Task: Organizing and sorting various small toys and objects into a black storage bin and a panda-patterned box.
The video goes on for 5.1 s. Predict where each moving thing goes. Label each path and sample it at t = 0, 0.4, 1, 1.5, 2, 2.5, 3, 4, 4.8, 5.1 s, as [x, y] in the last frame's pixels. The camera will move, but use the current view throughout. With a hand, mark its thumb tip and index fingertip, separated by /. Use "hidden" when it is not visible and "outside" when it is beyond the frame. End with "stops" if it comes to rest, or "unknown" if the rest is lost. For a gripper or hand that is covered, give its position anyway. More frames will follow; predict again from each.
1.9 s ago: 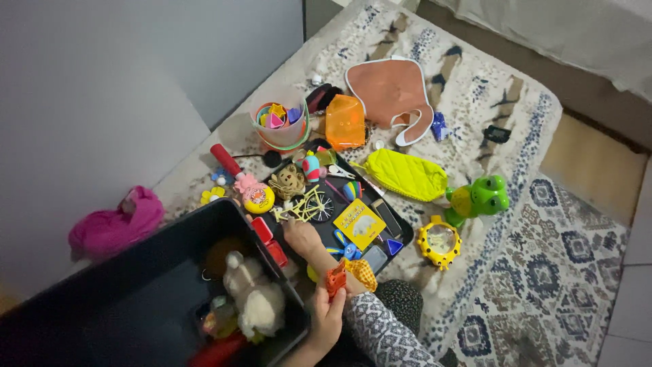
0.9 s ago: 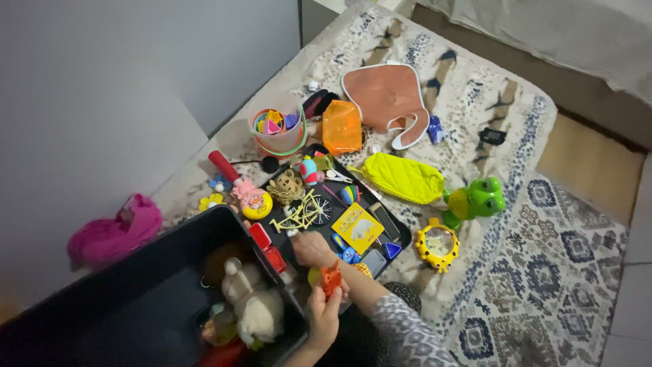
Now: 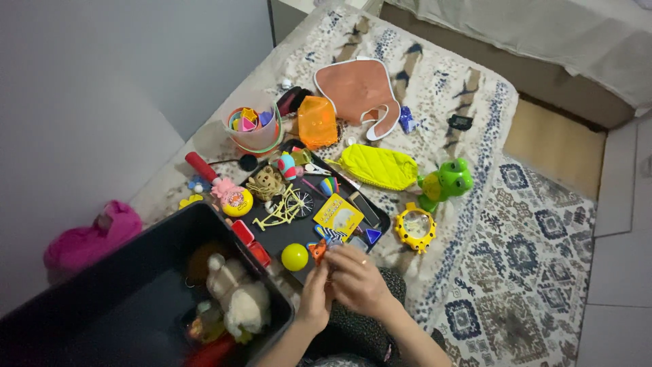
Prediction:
beige animal hand puppet: [267, 181] [267, 181] [267, 181] [267, 181] [267, 181] [267, 181] [267, 181] [299, 222] [353, 215] [366, 225]
orange tiger finger puppet: [318, 250] [325, 249] [300, 253] [275, 256] [295, 263] [312, 270] hidden hidden [369, 239] [387, 248]
gray zebra finger puppet: [332, 238] [340, 258] [325, 258] [279, 268] [271, 276] [329, 271] [365, 215] [349, 221] [392, 220] [409, 219]
yellow-orange spotted finger puppet: [348, 267] [352, 272] [350, 274] [341, 241] [342, 207] [342, 207] [342, 207] [332, 204] hidden hidden
yellow ball: [294, 257] [294, 257] [294, 257] [294, 257] [307, 266] stops
left hand: [322, 262]/[335, 253] [322, 262]/[342, 264] [337, 265]/[342, 265] [293, 269]/[296, 260] [288, 273]/[289, 263] [326, 274]/[326, 267] [314, 210]/[305, 204] [277, 218]/[277, 203] [306, 171]/[295, 160] [253, 186]/[232, 185]
right hand: [335, 280]/[337, 275] [347, 252]/[344, 242] [336, 251]/[325, 238] [343, 243]/[350, 241] [321, 271]/[317, 251] [334, 241]/[320, 240] [358, 223]/[356, 216] [334, 230]/[333, 198] [368, 212]/[364, 206] [389, 216]/[382, 209]

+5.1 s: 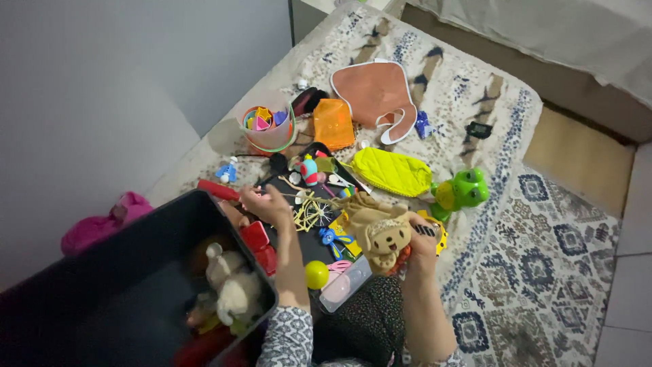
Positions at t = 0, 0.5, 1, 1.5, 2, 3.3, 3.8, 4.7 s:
panda-patterned lid with black underside: [324, 219] [323, 224] [319, 227] [321, 225] [325, 228] [394, 227] [386, 224] [464, 274]
beige animal hand puppet: [379, 234] [360, 242] [356, 204] [298, 239] stops
orange tiger finger puppet: [399, 259] [384, 269] [377, 227] hidden hidden hidden hidden hidden
gray zebra finger puppet: [424, 231] [403, 241] [395, 199] hidden hidden hidden hidden hidden
left hand: [269, 187]/[248, 185] [258, 198]/[238, 202] [275, 204]/[256, 206] [261, 201]/[252, 201] [259, 212]/[248, 203] [328, 249]/[335, 247] [361, 246]/[364, 256] [371, 287]/[381, 280]
right hand: [404, 226]/[396, 219] [380, 236]/[374, 231] [376, 195]/[370, 194] [382, 221]/[392, 217] [399, 251]/[416, 242] [437, 197]/[472, 155] [407, 169]/[435, 115] [563, 281]/[613, 230]

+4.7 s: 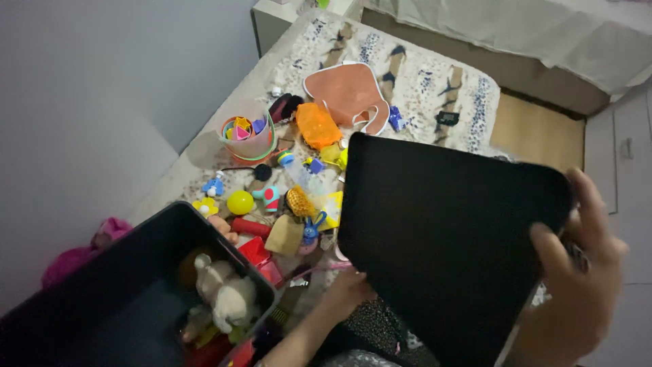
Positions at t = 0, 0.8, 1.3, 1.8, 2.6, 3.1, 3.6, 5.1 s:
panda-patterned lid with black underside: [448, 240] [432, 280] [422, 285] [386, 288] [389, 284] [388, 286] [370, 280] [375, 278]
thin pink stick: [328, 266] [328, 266] [328, 266] [328, 266] [327, 220] [326, 199] [321, 226] [370, 274]
left hand: [364, 272]/[372, 264] [334, 300]/[327, 287] [341, 267]/[339, 246] [335, 285]/[337, 262] [333, 234]/[337, 217] [306, 215]/[304, 209] [308, 215]/[316, 212] [306, 211]/[289, 210]
right hand: [534, 226]/[569, 173] [538, 340]/[541, 336] [412, 359]/[416, 340] [360, 321]/[361, 312] [348, 337]/[351, 327] [443, 285]/[456, 281] [406, 273]/[424, 260] [389, 335]/[400, 341]

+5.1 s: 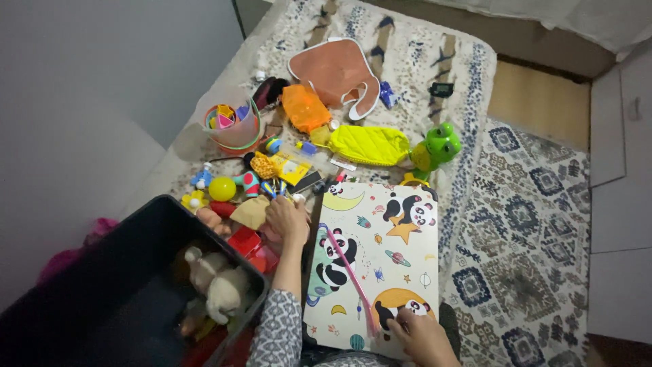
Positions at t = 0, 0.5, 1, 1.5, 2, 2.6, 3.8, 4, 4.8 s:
pink and yellow toy wand with red handle: [228, 211] [228, 211] [228, 211] [228, 211] [228, 211] [228, 211] [228, 211] [228, 211] [254, 208]
yellow spotted tambourine: [416, 182] [416, 182] [416, 182] [416, 182] [416, 182] [418, 183] [407, 251] [389, 261] [387, 276]
left hand: [302, 202]/[285, 202] [296, 204]/[288, 202] [311, 198]/[310, 191] [315, 193]/[318, 187] [377, 256]/[380, 243] [386, 277]/[386, 251] [309, 233]/[302, 221] [272, 222]/[260, 211] [249, 192]/[237, 193]
right hand: [390, 322]/[402, 327] [370, 306]/[379, 307] [373, 305]/[380, 303] [379, 297]/[385, 289] [406, 270]/[410, 265] [425, 194]/[433, 191] [422, 261]/[430, 242] [405, 266]/[411, 245] [397, 279]/[404, 267]

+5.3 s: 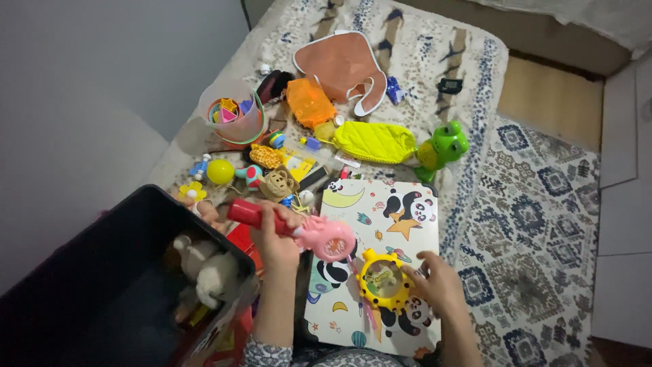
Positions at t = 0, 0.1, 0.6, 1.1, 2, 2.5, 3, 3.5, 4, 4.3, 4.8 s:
black storage bin with panda-patterned sides: [124, 285] [124, 285] [124, 285] [124, 285] [124, 285] [124, 285] [124, 285] [124, 285] outside [88, 366] outside
pink and yellow toy wand with red handle: [304, 231] [309, 238] [337, 242] [328, 229] [329, 260] [325, 269] [315, 283] [60, 337] [134, 302] [167, 293] [141, 320]
left hand: [266, 207]/[274, 213] [289, 220]/[289, 224] [374, 290]/[378, 282] [365, 275]/[369, 260] [328, 248]/[341, 248] [340, 268]/[343, 256] [328, 293]/[325, 275] [119, 325]/[114, 304] [155, 302]/[156, 288] [180, 295]/[174, 288] [164, 287]/[162, 287]
right hand: [402, 269]/[418, 257] [395, 257]/[409, 244] [379, 247]/[384, 239] [363, 280]/[374, 239] [350, 282]/[350, 262] [339, 299]/[346, 264] [324, 322]/[327, 294] [317, 326]/[310, 300] [265, 335]/[246, 320] [271, 346]/[251, 334] outside/[217, 361]

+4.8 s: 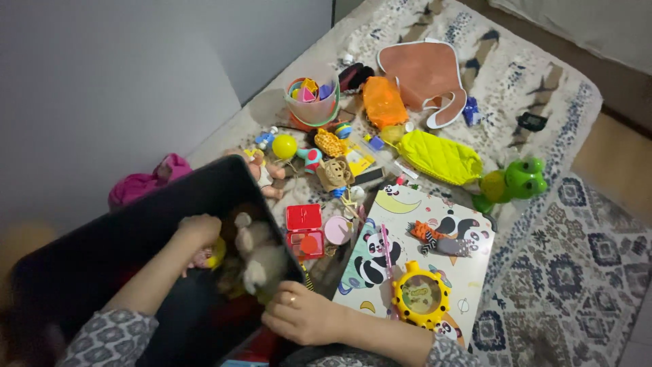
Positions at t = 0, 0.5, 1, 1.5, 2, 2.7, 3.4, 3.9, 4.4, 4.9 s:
black storage bin with panda-patterned sides: [158, 270] [148, 260] [136, 259] [132, 258] [141, 250] [137, 255] [138, 250] [141, 249] [164, 251] [164, 248]
pink and yellow toy wand with red handle: [202, 257] [175, 223] [175, 223] [175, 223] [175, 223] [175, 223] [175, 223] hidden hidden hidden
red coloring book and green storybook: [257, 352] [257, 352] [251, 310] [262, 281] [340, 184] [388, 140] stops
green book and purple book: hidden hidden hidden [257, 295] [257, 295] [257, 295] [254, 301] [288, 224] [352, 155] [385, 114]
black fuzzy slipper: hidden hidden [304, 315] hidden hidden [377, 157] [378, 156] [378, 156] hidden hidden
white patterned cloth: hidden hidden hidden hidden [224, 350] [224, 350] [224, 350] [271, 305] [293, 253] [297, 247]
left hand: [212, 236]/[210, 236] [269, 211]/[279, 205] [174, 177]/[192, 169] [152, 180]/[173, 170] [150, 181]/[171, 172] [137, 186]/[158, 174] [142, 200]/[163, 189] [116, 198]/[139, 184] [169, 198]/[191, 189] [178, 190]/[195, 183]
right hand: [282, 329]/[266, 314] [291, 253]/[286, 232] [259, 357]/[238, 361] [258, 319]/[245, 308] [364, 197]/[355, 181] [336, 222]/[344, 203] [262, 293]/[261, 271] [313, 246]/[311, 231] [368, 171]/[370, 162] [358, 196]/[360, 177]

